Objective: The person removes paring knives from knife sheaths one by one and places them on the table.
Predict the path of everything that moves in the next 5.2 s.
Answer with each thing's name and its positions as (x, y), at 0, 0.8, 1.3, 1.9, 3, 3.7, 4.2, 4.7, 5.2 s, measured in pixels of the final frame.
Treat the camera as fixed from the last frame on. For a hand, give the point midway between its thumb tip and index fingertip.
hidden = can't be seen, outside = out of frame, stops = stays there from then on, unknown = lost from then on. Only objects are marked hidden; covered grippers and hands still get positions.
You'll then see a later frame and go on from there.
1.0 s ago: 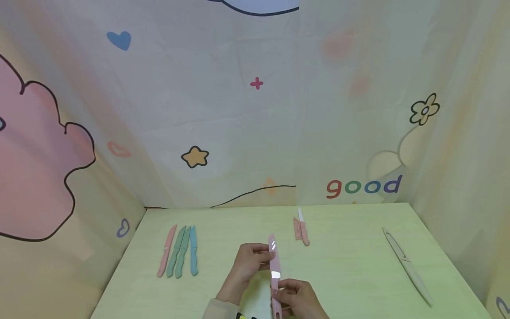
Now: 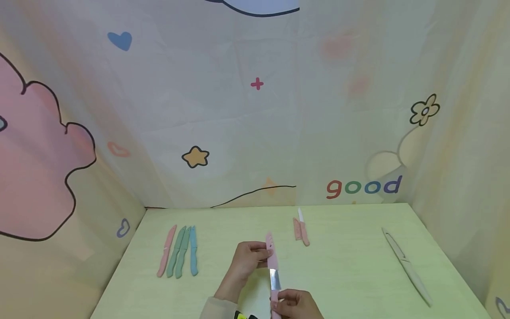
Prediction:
pink-handled paring knife: (275, 292) (274, 296) (273, 299) (273, 302) (283, 288) (283, 282) (283, 278) stops
pink slotted knife sheath: (271, 251) (269, 249) (266, 246) (261, 243) (265, 256) (271, 269) (273, 276) stops
left hand: (272, 242) (270, 241) (267, 239) (263, 235) (267, 248) (273, 260) (275, 267) stops
right hand: (271, 293) (271, 298) (270, 301) (271, 306) (279, 289) (280, 282) (281, 279) (281, 276) (280, 273)

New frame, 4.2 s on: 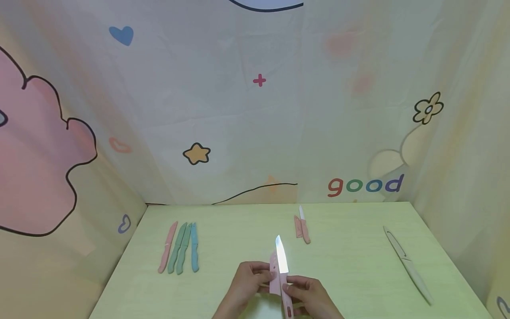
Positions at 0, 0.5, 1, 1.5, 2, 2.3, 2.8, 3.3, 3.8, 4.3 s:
pink-handled paring knife: (284, 276) (284, 274) (283, 272) (283, 267) (283, 257) (282, 249) (282, 239) (281, 234) (281, 231) (281, 229)
pink slotted knife sheath: (274, 274) (275, 277) (274, 274) (274, 266) (274, 257) (273, 248) (273, 244) (273, 240) (273, 234) (274, 230)
left hand: (276, 264) (277, 267) (276, 264) (275, 255) (274, 246) (272, 238) (272, 236) (273, 234) (272, 229) (273, 226)
right hand: (281, 276) (281, 273) (281, 271) (280, 266) (281, 254) (281, 246) (283, 238) (281, 235) (282, 232) (282, 231)

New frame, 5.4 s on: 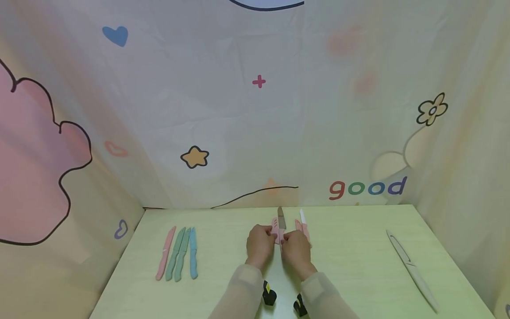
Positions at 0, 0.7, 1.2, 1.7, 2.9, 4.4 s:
white-handled paring knife: (413, 270) (413, 270) (413, 270) (413, 270) (413, 270) (402, 269)
left hand: (274, 226) (272, 225) (287, 234) (309, 248) (364, 263) (381, 263)
right hand: (282, 234) (286, 232) (296, 239) (312, 248) (370, 262) (400, 268)

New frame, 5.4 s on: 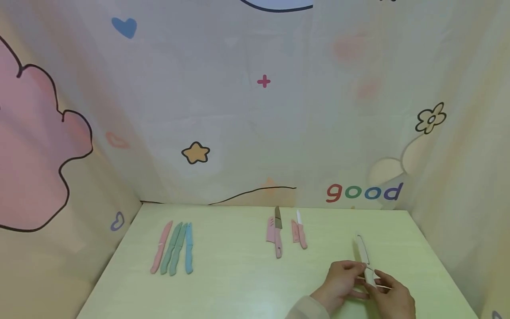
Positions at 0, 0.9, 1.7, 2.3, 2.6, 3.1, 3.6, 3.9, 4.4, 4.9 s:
white-handled paring knife: (369, 272) (345, 275) (329, 280) (312, 283) (308, 282) (295, 283) (286, 284) stops
white knife sheath: (363, 251) (341, 252) (326, 255) (309, 259) (304, 258) (292, 259) (284, 260) stops
left hand: (361, 259) (339, 258) (322, 259) (308, 244) (303, 242) (292, 247) (284, 249) stops
right hand: (366, 269) (341, 271) (325, 273) (309, 278) (303, 278) (291, 277) (282, 280) stops

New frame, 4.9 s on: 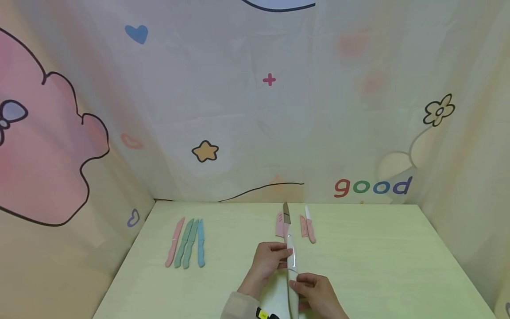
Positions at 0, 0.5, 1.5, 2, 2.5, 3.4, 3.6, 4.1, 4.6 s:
white-handled paring knife: (292, 276) (293, 277) (293, 286) (293, 289) (294, 292) (294, 299) (295, 300) (303, 285) (305, 281)
white knife sheath: (291, 253) (291, 251) (288, 246) (286, 245) (286, 244) (280, 238) (276, 239) (283, 254) (289, 267)
left hand: (291, 242) (291, 241) (288, 238) (287, 237) (287, 236) (280, 230) (276, 231) (284, 245) (290, 257)
right hand: (289, 274) (290, 275) (290, 286) (291, 290) (293, 292) (291, 301) (293, 301) (300, 284) (302, 282)

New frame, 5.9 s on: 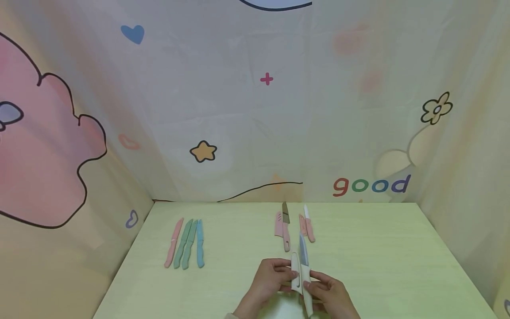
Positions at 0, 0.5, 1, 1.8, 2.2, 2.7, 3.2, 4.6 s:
white-handled paring knife: (306, 269) (314, 265) (324, 257) (331, 242) (331, 236) (333, 231) (335, 229) (334, 227)
white knife sheath: (296, 272) (305, 268) (315, 259) (322, 238) (323, 230) (325, 227) stops
left hand: (296, 262) (304, 256) (313, 251) (319, 233) (319, 227) stops
right hand: (304, 270) (311, 266) (321, 256) (328, 241) (328, 235) (332, 230) (333, 228) (334, 226)

